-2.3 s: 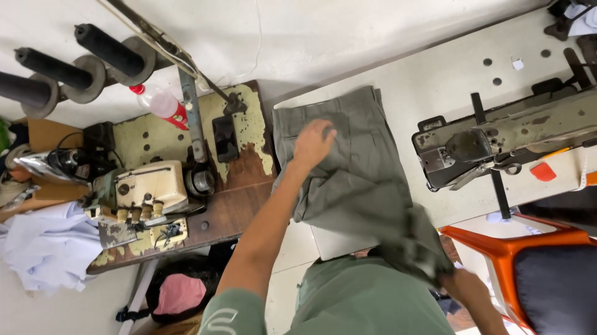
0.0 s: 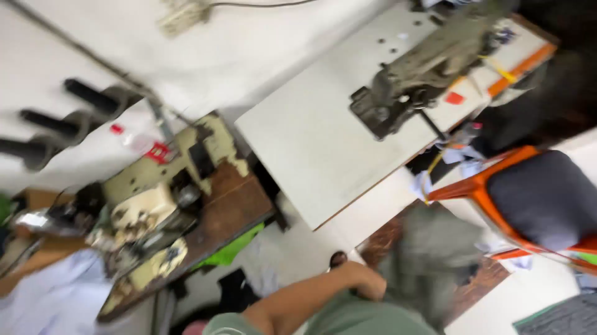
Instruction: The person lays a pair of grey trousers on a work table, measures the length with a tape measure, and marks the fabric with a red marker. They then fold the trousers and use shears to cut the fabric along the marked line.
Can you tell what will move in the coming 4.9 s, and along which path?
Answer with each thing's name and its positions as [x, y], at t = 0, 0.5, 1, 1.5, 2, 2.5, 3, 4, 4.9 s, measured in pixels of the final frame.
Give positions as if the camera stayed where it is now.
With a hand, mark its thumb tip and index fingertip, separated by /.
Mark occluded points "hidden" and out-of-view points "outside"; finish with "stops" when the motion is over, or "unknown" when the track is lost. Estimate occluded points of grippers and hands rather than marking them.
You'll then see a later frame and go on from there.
grey trousers: [429, 261] [444, 268] [357, 215] [313, 188] [281, 233] [282, 162] [285, 157] [287, 159] [293, 149]
left hand: [368, 296]/[361, 297] [470, 227]/[463, 206] unknown
right hand: [507, 329]/[496, 324] [464, 229]/[478, 199] [488, 202]/[510, 185] [410, 231]/[411, 227] [380, 160]/[376, 152] [320, 185]/[317, 164] [349, 108]/[344, 99] [372, 161]/[386, 154] [375, 133]/[381, 134]

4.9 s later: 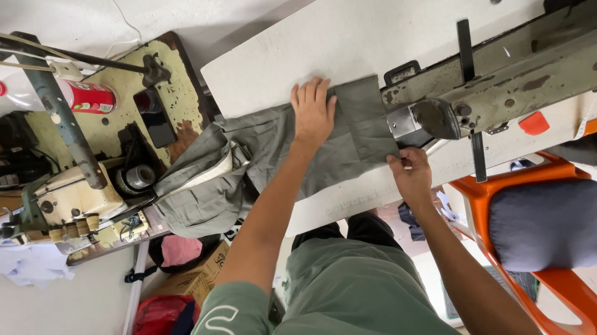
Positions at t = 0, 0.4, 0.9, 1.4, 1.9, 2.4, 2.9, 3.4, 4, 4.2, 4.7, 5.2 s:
grey trousers: [275, 154] [279, 154] [277, 153] [272, 148] [274, 158] [279, 170] [282, 169] [278, 168] [285, 171] [284, 170] [280, 170] [271, 163]
left hand: [335, 98]/[329, 84] [353, 168]/[359, 156] [302, 181]/[317, 168] [291, 179]/[307, 166] [310, 208]/[312, 176] [270, 162]/[264, 146] [279, 136]/[277, 128] [263, 127]/[261, 128] [283, 139]/[281, 132] [275, 135]/[274, 131] [261, 128]/[261, 126] [367, 105]/[367, 98]
right hand: [392, 157]/[399, 157] [390, 152]/[398, 152] [387, 163]/[393, 156] [383, 159]/[390, 157] [386, 167]/[392, 155] [353, 154]/[356, 131] [360, 148]/[357, 128] [359, 147]/[356, 126] [359, 147]/[355, 125] [359, 147]/[355, 125] [348, 146]/[348, 122] [349, 143]/[350, 126]

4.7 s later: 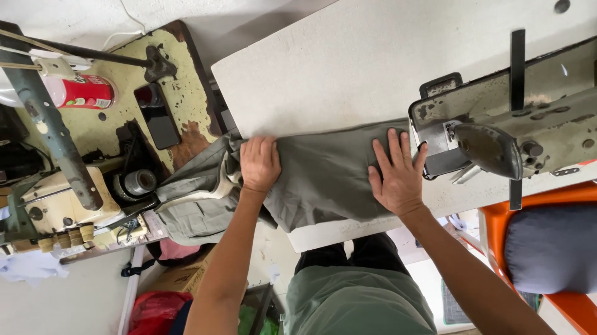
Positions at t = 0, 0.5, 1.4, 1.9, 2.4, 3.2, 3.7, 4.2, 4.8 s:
grey trousers: [289, 181] [279, 176] [276, 174] [274, 179] [268, 166] [277, 163] stops
long black ruler: [517, 116] [517, 116] [517, 116] [517, 116] [517, 116] [517, 116] [517, 116] [517, 116] [514, 69]
left hand: [274, 142]/[275, 139] [396, 123]/[397, 116] [414, 117]/[406, 116] [337, 132]/[330, 121] [303, 176]/[292, 155] [353, 182]/[345, 154] [373, 188]/[356, 154] [375, 192]/[358, 155] [357, 206]/[343, 166]
right hand: [371, 166]/[373, 141] [372, 164]/[375, 145] [378, 163]/[380, 148] [368, 163]/[372, 136] [354, 143]/[357, 111] [353, 154]/[357, 119] [421, 220]/[414, 213] [395, 205]/[398, 190] [469, 202]/[476, 179]

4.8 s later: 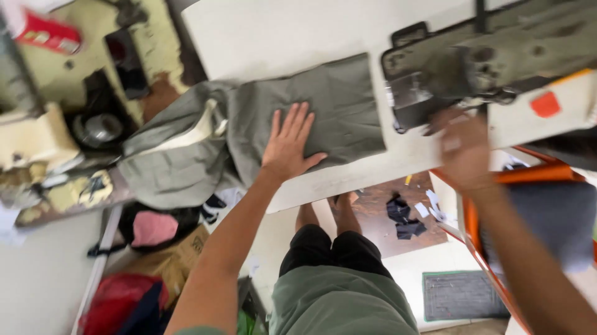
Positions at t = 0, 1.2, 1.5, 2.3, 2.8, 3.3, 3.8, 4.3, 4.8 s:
long black ruler: [480, 23] [484, 197] [349, 147] [322, 127] [318, 126] [318, 126] [318, 126] [318, 126] [322, 135]
red tailor's chalk: [545, 104] [545, 104] [545, 104] [532, 118] [388, 155] [363, 150] [334, 97] [324, 101] [337, 196]
left hand: [326, 155]/[312, 112] [326, 155]/[308, 111] [323, 155]/[306, 111] [329, 145]/[314, 101] [327, 145]/[315, 100] [326, 146]/[313, 99] [326, 146]/[312, 98] [324, 146]/[311, 99] [326, 158]/[316, 108]
right hand: [436, 152]/[442, 125] [479, 275]/[478, 281] [372, 223]/[373, 226] [516, 114]/[539, 104] [381, 158]/[385, 141] [356, 152]/[355, 140] [333, 100]/[341, 95] [319, 111]/[326, 111] [340, 197]/[345, 192]

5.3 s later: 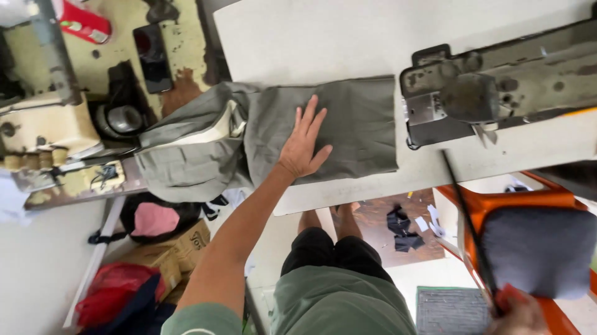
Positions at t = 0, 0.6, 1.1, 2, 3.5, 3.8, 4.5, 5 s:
long black ruler: [469, 223] [547, 34] stops
red tailor's chalk: [508, 298] [537, 130] [528, 118] stops
metal tailor's shears: [485, 133] [485, 133] [468, 139] [397, 207] [352, 193] [354, 192] [349, 163] [347, 148]
left hand: [332, 144]/[327, 109] [331, 135]/[329, 107] [423, 180]/[449, 158] [395, 197]/[406, 206] [340, 157]/[336, 100] stops
right hand: [500, 300]/[504, 286] [540, 135]/[552, 128] [459, 148]/[467, 149] [397, 243]/[396, 233] [336, 219]/[350, 224] [339, 218]/[353, 230] [328, 181]/[347, 198] [326, 166]/[345, 182]

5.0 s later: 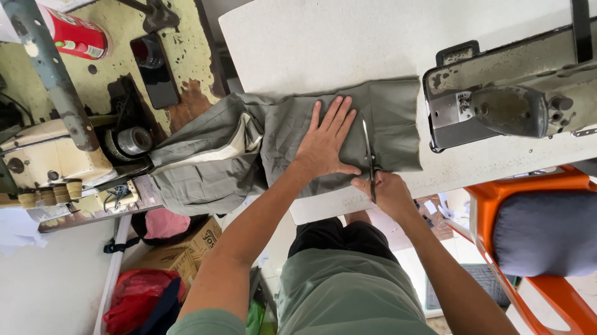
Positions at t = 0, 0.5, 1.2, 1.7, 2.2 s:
metal tailor's shears: [370, 160] [369, 148] [367, 135] [396, 171] [505, 177]
grey fabric offcuts: hidden hidden hidden [404, 127] outside
left hand: [359, 172]/[356, 110] [358, 172]/[356, 110] [360, 173]/[355, 110] [364, 177]/[357, 113] [373, 163]/[366, 110]
right hand: [350, 181]/[370, 195] [348, 169]/[368, 184] [348, 156]/[367, 172] [381, 189]/[391, 215] [480, 189]/[490, 208]

